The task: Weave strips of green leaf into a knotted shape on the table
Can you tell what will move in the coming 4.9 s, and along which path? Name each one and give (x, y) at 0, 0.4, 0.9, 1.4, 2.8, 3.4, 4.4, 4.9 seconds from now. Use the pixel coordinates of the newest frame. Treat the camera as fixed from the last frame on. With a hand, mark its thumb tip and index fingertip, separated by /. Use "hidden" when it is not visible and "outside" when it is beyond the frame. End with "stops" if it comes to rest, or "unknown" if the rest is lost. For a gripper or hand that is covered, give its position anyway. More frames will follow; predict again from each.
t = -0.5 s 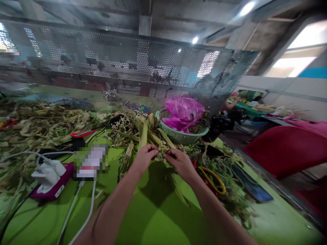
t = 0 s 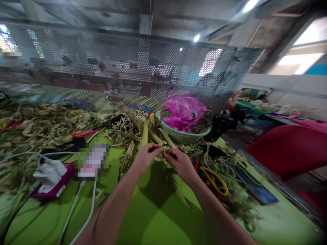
left hand: (163, 149)/(161, 148) (161, 149)/(159, 150) (165, 150)/(161, 151) (157, 144)/(153, 147) (166, 150)/(162, 151) (161, 156)/(165, 154) (165, 153)/(163, 155) (163, 150)/(162, 152)
right hand: (164, 154)/(168, 159) (164, 154)/(164, 157) (165, 156)/(165, 158) (166, 154)/(166, 149) (170, 153)/(171, 146) (173, 151)/(173, 151) (169, 154)/(168, 153) (170, 151)/(171, 149)

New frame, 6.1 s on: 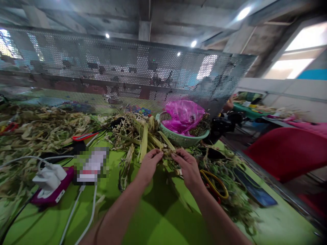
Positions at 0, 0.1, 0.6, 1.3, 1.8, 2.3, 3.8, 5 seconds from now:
left hand: (165, 153)/(165, 156) (166, 154)/(165, 157) (167, 155)/(165, 157) (167, 155)/(165, 157) (166, 154)/(163, 155) (168, 155)/(164, 157) (167, 163)/(164, 165) (162, 149)/(159, 150)

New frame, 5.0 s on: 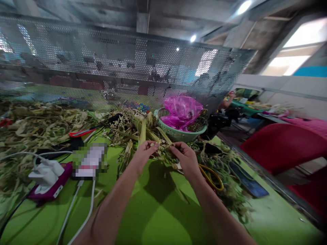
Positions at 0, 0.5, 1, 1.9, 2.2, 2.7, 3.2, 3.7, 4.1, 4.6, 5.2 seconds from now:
left hand: (160, 144)/(157, 145) (163, 150)/(159, 148) (157, 142)/(157, 147) (159, 143)/(159, 147) (161, 147)/(160, 146) (165, 151)/(162, 150) (166, 151)/(161, 150) (168, 152)/(164, 151) (164, 156)/(162, 155) (159, 161)/(161, 159) (166, 158)/(162, 156)
right hand: (170, 147)/(172, 148) (164, 152)/(164, 153) (166, 150)/(166, 152) (164, 150)/(164, 150) (162, 153)/(163, 152) (167, 149)/(167, 150) (166, 150)/(167, 150) (167, 149)/(167, 148) (164, 152)/(165, 153) (169, 148)/(170, 149) (167, 151)/(167, 151)

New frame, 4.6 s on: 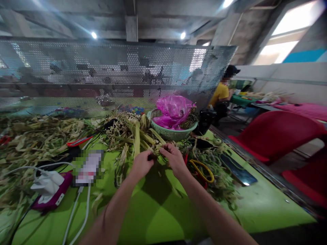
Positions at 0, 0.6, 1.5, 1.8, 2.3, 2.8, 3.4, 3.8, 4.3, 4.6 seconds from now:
small sprig with pale buds: (157, 150) (155, 150) (166, 141) (160, 128) hidden hidden hidden hidden hidden hidden
left hand: (153, 161)/(155, 159) (158, 157)/(155, 156) (160, 165)/(161, 162) (162, 164)/(162, 161) (163, 163)/(164, 160) (158, 161)/(159, 159) (149, 144)/(152, 146) (152, 147)/(151, 151) (150, 149)/(149, 150) (150, 149)/(149, 150)
right hand: (160, 148)/(161, 149) (158, 151)/(158, 151) (164, 144)/(165, 143) (157, 133)/(159, 132) (130, 104)/(130, 102) (159, 139)/(159, 136) (153, 138)/(152, 137) (149, 144)/(151, 142) (150, 146)/(150, 147) (151, 147)/(152, 147)

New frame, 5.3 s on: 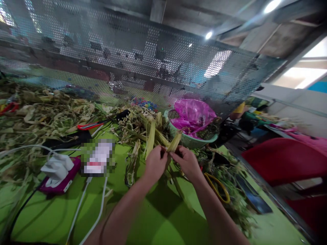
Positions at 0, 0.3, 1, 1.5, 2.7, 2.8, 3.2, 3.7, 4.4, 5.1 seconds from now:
narrow green leaf strip: (174, 144) (175, 143) (176, 143) (173, 141) (171, 144) (172, 144) (177, 143) (178, 148) (168, 142) (158, 137)
broad green leaf strip: (151, 138) (151, 138) (151, 138) (151, 138) (151, 138) (151, 138) (151, 138) (151, 138) (157, 132) (173, 132)
left hand: (166, 152)/(167, 154) (166, 153)/(168, 154) (167, 154)/(169, 155) (168, 150)/(167, 152) (167, 151)/(170, 150) (169, 150)/(172, 150) (170, 156)/(174, 152) unknown
right hand: (170, 153)/(169, 151) (171, 152)/(169, 149) (172, 153)/(170, 150) (170, 150)/(170, 150) (168, 151)/(168, 150) (168, 151)/(171, 150) (172, 149)/(173, 146) (182, 143)/(180, 144) (156, 143)/(160, 148) (172, 144)/(172, 141)

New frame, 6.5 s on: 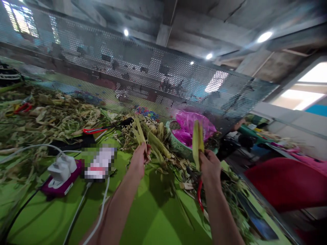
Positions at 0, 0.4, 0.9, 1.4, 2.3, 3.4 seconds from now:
narrow green leaf strip: (139, 134) (160, 146) (158, 146) (157, 147) (150, 147) (158, 147)
broad green leaf strip: (198, 144) (170, 141) (173, 146) (175, 147) (165, 148) (172, 149)
left hand: (147, 140)/(149, 148) (165, 153)/(168, 161) (171, 158)/(167, 158) (167, 158)/(164, 157) (163, 155)/(158, 156) (168, 155)/(167, 161)
right hand: (199, 150)/(199, 151) (168, 157)/(167, 156) (172, 156)/(173, 159) (170, 156)/(168, 156) (167, 160)/(166, 160) (167, 158)/(169, 157)

